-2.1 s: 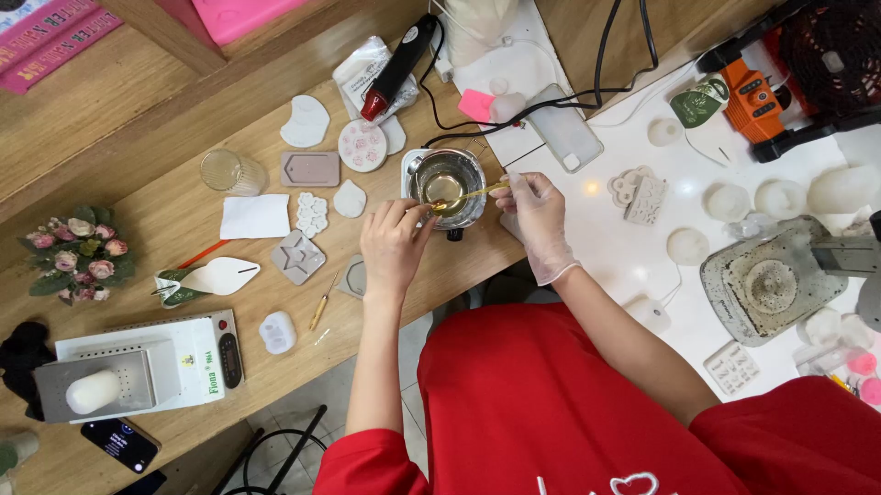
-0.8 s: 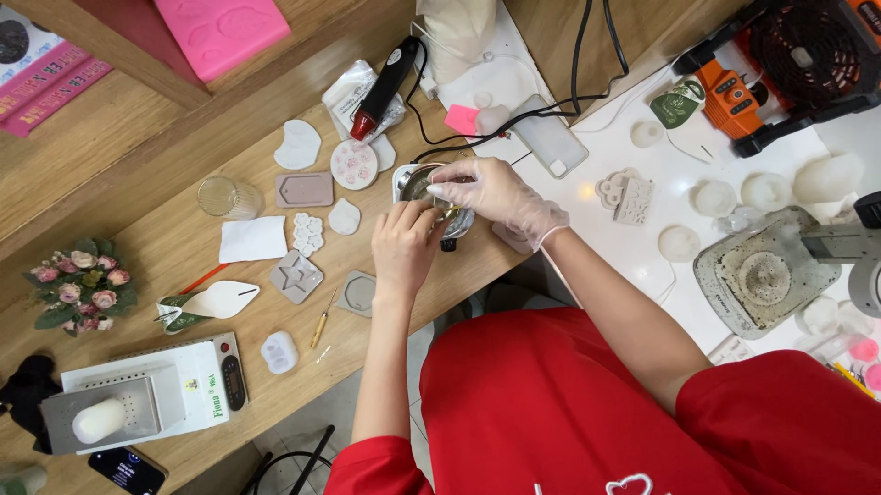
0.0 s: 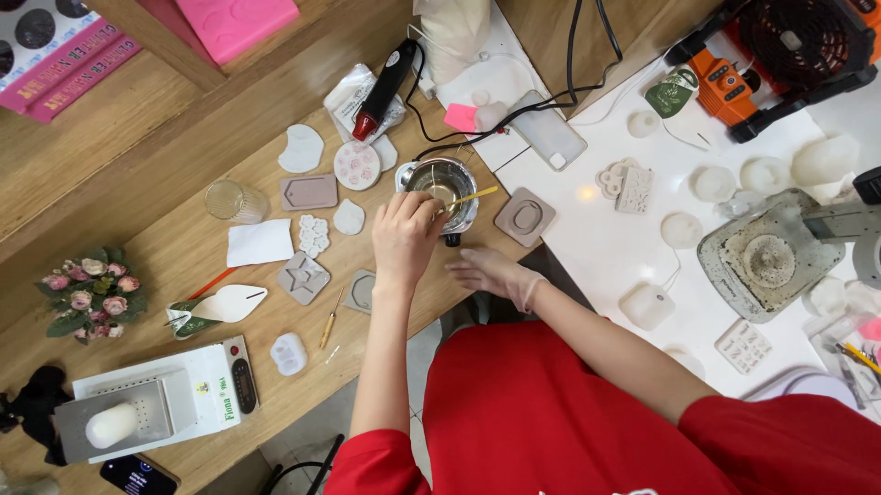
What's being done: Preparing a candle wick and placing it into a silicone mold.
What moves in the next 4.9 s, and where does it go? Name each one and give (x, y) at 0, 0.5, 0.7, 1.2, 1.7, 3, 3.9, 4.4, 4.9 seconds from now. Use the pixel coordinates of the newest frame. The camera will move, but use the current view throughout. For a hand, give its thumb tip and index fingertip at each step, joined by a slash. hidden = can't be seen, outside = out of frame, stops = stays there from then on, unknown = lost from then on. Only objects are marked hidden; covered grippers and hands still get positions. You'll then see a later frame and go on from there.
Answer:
white candle wick: (432, 177) (432, 177) (432, 177) (432, 177) hidden (531, 180) (531, 156) (511, 180) (501, 183)
left hand: (447, 211)/(441, 206) (450, 212)/(444, 207) (452, 213)/(448, 207) (460, 214)/(457, 207) (464, 213)/(463, 207) (479, 209)/(472, 198) (484, 201)/(477, 192) (482, 200)/(475, 191) (478, 199)/(469, 188)
right hand: (461, 249)/(462, 253) (450, 240)/(451, 243) (445, 242)/(462, 241) (459, 245)/(484, 244) (458, 187)/(463, 173) (515, 184)/(514, 166) (517, 184)/(522, 164) (514, 204)/(522, 184) (524, 196)/(530, 180)

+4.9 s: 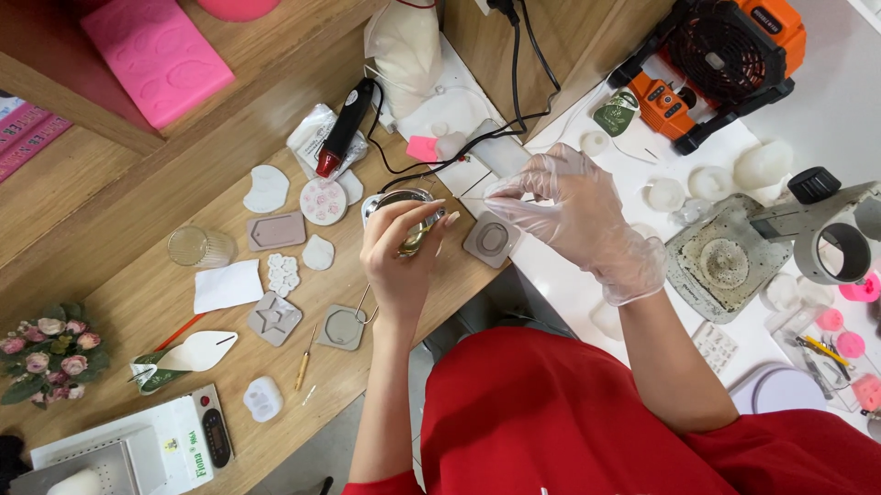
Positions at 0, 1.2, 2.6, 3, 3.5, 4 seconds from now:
white candle wick: (471, 198) (479, 177) (473, 211) (468, 213) (458, 180) (486, 181)
left hand: (450, 215)/(441, 205) (454, 217)/(445, 211) (452, 220)/(446, 214) (455, 218)/(449, 216) (451, 217)/(445, 212) (400, 208)/(405, 197)
right hand: (493, 206)/(497, 191) (468, 185)/(479, 173) (489, 197)/(497, 192) (485, 205)/(494, 200) (473, 193)/(477, 178) (478, 179)/(487, 169)

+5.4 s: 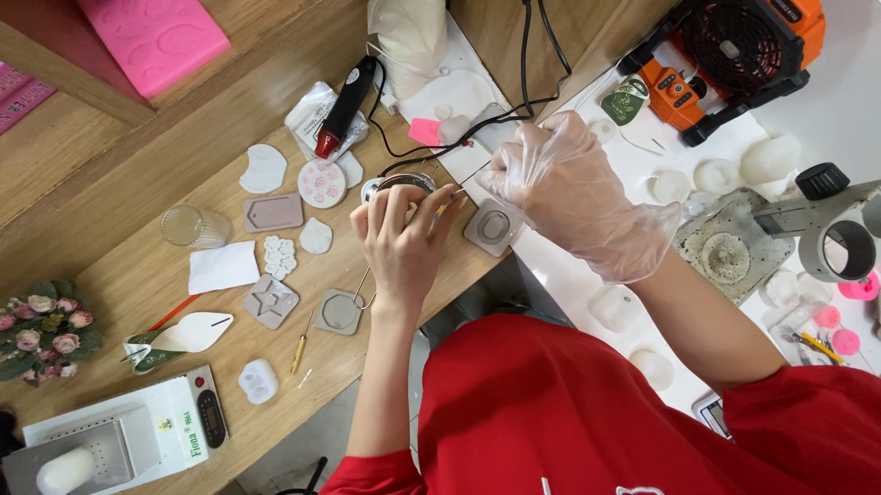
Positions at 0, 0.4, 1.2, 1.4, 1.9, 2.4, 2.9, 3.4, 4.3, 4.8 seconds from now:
white candle wick: (471, 183) (465, 189) (470, 188) (468, 192) (463, 195) (462, 194) (462, 187) (446, 141) (392, 144) (428, 180)
left hand: (458, 197)/(450, 191) (458, 199)/(450, 197) (461, 200)/(454, 193) (463, 199)/(455, 194) (469, 198)/(460, 194) (467, 199)/(460, 193) (465, 196)/(456, 188) (447, 179)/(438, 167) (433, 173)/(424, 160) (421, 172)/(411, 160)
right hand: (493, 163)/(504, 175) (489, 163)/(503, 177) (470, 196)/(475, 186) (469, 194)/(477, 186) (462, 187)/(494, 188) (467, 192)/(489, 191) (471, 191)/(470, 179) (519, 128)/(490, 125) (434, 187)/(429, 171) (450, 206)/(447, 200)

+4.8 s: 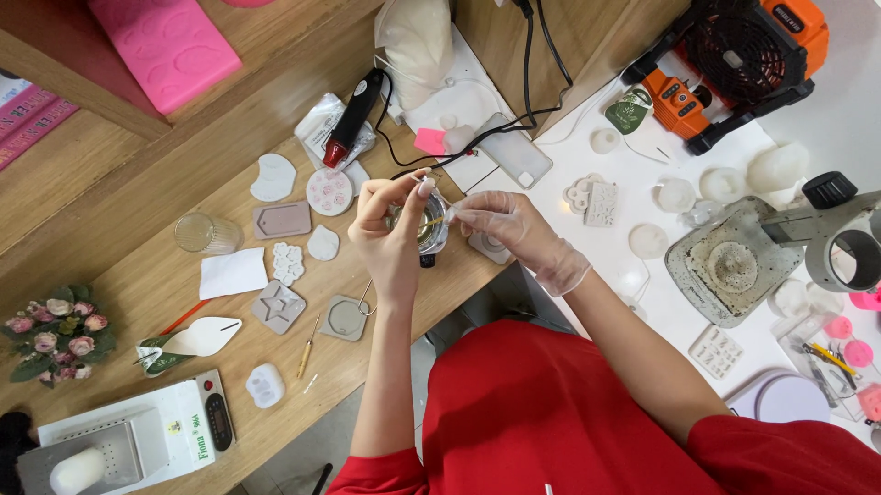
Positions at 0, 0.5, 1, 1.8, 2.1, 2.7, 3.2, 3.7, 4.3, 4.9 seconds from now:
white candle wick: (438, 193) (442, 193) (444, 194) (448, 184) (494, 151) (447, 165) (459, 175) (524, 150) (502, 176) (482, 197)
left hand: (432, 185)/(423, 173) (444, 190)/(427, 174) (444, 190)/(427, 176) (439, 192)/(423, 177) (452, 198)/(437, 184) (453, 210)/(454, 194) (483, 222)/(477, 209) (474, 212)/(464, 203) stops
right hand: (459, 217)/(456, 212) (466, 222)/(460, 221) (468, 221)/(465, 220) (480, 216)/(476, 215) (506, 182)/(496, 180) (471, 220)/(470, 202) (472, 191)/(462, 172) (523, 136)/(529, 129) (491, 180)/(504, 163) (474, 219)/(486, 203)

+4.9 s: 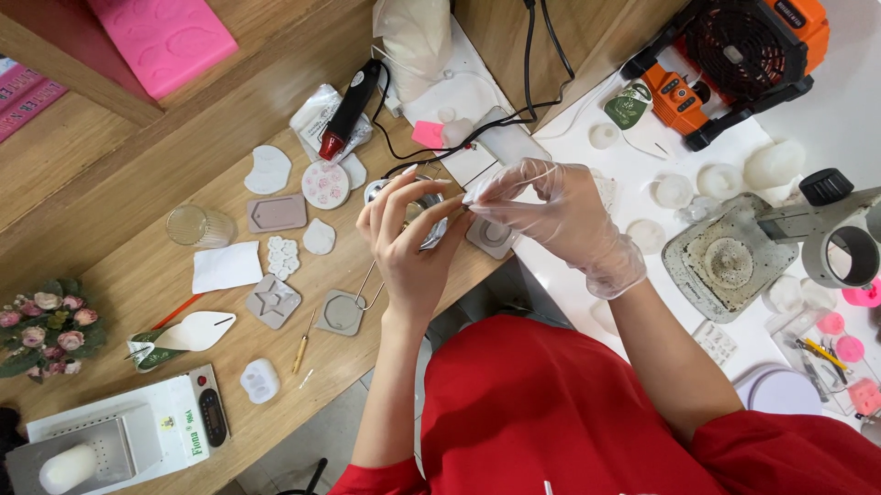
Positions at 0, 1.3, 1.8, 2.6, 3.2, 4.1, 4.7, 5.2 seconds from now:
white candle wick: (479, 191) (477, 182) (475, 194) (460, 207) (474, 217) (463, 210) stops
right hand: (471, 214)/(483, 197) (469, 192)/(481, 178) (469, 213)/(482, 175) (475, 208)/(458, 191) (476, 211)/(469, 215) (474, 212)/(471, 218) stops

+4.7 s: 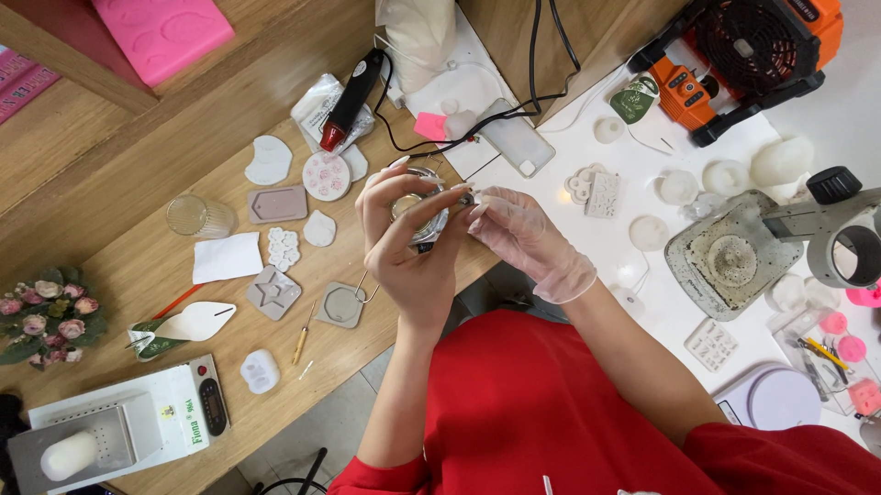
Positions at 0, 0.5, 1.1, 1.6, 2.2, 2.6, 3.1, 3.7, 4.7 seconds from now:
white candle wick: (469, 202) (470, 202) (466, 206) (465, 205) (472, 207) (474, 208) (483, 211) (488, 204) (781, 273)
small round metal wick tab: (468, 198) (466, 200) (465, 202) (464, 201) (471, 203) (474, 204) (483, 209) (489, 197) (821, 216)
left hand: (483, 202)/(461, 190) (481, 203)/(461, 190) (480, 206)/(460, 193) (480, 203)/(462, 191) (483, 206)/(464, 192) (484, 206)/(467, 193) (494, 209)/(475, 198) (507, 218)/(477, 188) (597, 219)/(666, 217)
right hand: (483, 203)/(480, 208) (486, 201)/(483, 206) (490, 199)/(472, 195) (464, 245)/(454, 203) (458, 230)/(471, 222) (456, 227)/(463, 217) (472, 228)/(467, 209) (483, 229)/(486, 206) (791, 268)/(781, 256)

